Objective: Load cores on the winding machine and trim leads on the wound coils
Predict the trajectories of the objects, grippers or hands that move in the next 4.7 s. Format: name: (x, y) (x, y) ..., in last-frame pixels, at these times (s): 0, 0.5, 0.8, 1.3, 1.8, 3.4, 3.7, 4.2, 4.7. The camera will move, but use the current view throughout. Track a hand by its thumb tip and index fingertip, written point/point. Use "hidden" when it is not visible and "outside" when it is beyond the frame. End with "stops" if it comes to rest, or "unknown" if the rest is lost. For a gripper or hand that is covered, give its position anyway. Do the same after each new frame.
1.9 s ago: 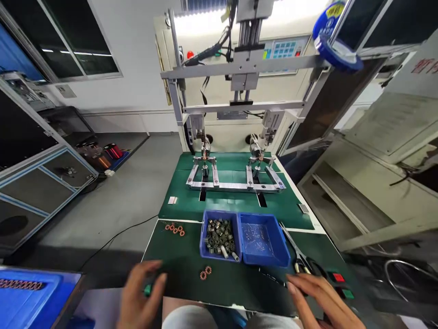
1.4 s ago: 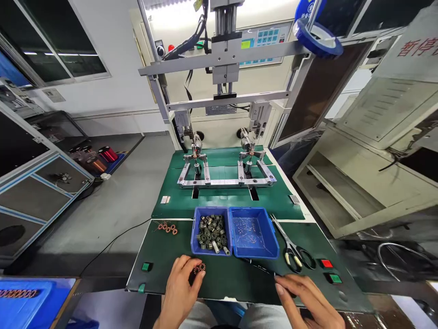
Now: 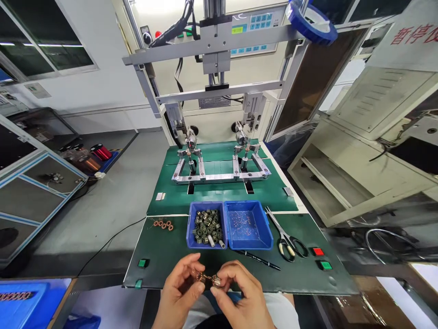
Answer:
copper-wound coil: (201, 276) (196, 281) (189, 282) (184, 278) (195, 290) (199, 252) stops
copper-wound coil: (216, 281) (218, 278) (211, 273) (205, 265) (203, 254) stops
left hand: (201, 282)/(198, 256) (191, 281)/(194, 257) (188, 286)/(190, 260) (182, 277)/(186, 253) (191, 294)/(194, 254) (167, 223)/(166, 218) (184, 160)/(186, 160) (187, 144)/(191, 150) (187, 143)/(190, 148)
right hand: (218, 286)/(218, 286) (218, 281)/(215, 275) (214, 276)/(210, 276) (208, 269)/(204, 261) (209, 288)/(203, 277) (244, 226)/(241, 229) (250, 145)/(247, 151) (248, 138)/(244, 144) (247, 140)/(239, 146)

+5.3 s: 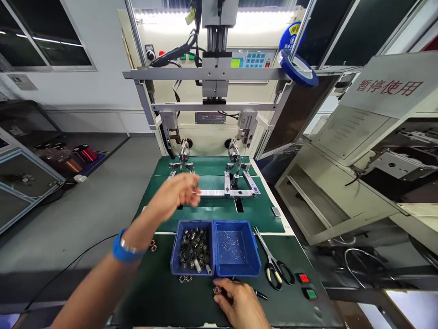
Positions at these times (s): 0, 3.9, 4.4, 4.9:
copper-wound coil: (196, 190) hidden hidden (211, 292)
dark green unwound core: hidden hidden (174, 235) (178, 247)
right hand: (218, 297)/(208, 282) (238, 162)/(241, 162) (236, 167)/(240, 168) (236, 168)/(240, 168)

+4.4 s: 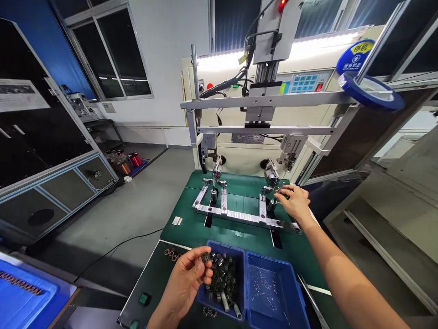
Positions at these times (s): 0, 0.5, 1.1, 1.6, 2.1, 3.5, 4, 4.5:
dark green unwound core: (206, 259) (207, 273) (199, 270) (205, 271) (212, 272) (230, 315) (217, 312) outside
left hand: (206, 260)/(208, 250) (216, 277)/(209, 271) (204, 272)/(206, 264) (213, 277)/(220, 276) (211, 270)/(211, 273) (225, 313)/(234, 306) (198, 300)/(211, 294) outside/(244, 325)

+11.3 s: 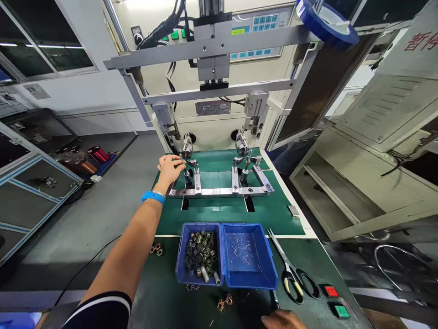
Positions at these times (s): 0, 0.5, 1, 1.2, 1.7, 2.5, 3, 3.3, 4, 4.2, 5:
left hand: (183, 164)/(184, 165) (184, 166)/(185, 167) (185, 164)/(185, 166) (185, 164)/(185, 165) (187, 165)/(186, 165) (186, 164)/(185, 165) (172, 172)/(172, 168) unknown

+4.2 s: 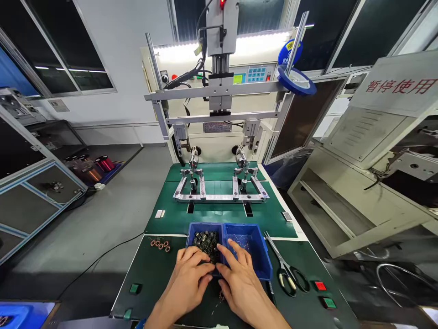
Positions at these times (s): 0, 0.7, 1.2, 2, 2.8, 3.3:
left hand: (206, 270)/(217, 269) (193, 162)/(191, 164) (192, 168)/(190, 169) (191, 170)/(191, 170) (173, 187)/(172, 183) (132, 280)/(134, 279)
right hand: (223, 275)/(215, 267) (249, 244)/(244, 232) (245, 161)/(249, 161) (243, 171)/(246, 171) (278, 208)/(277, 200) unknown

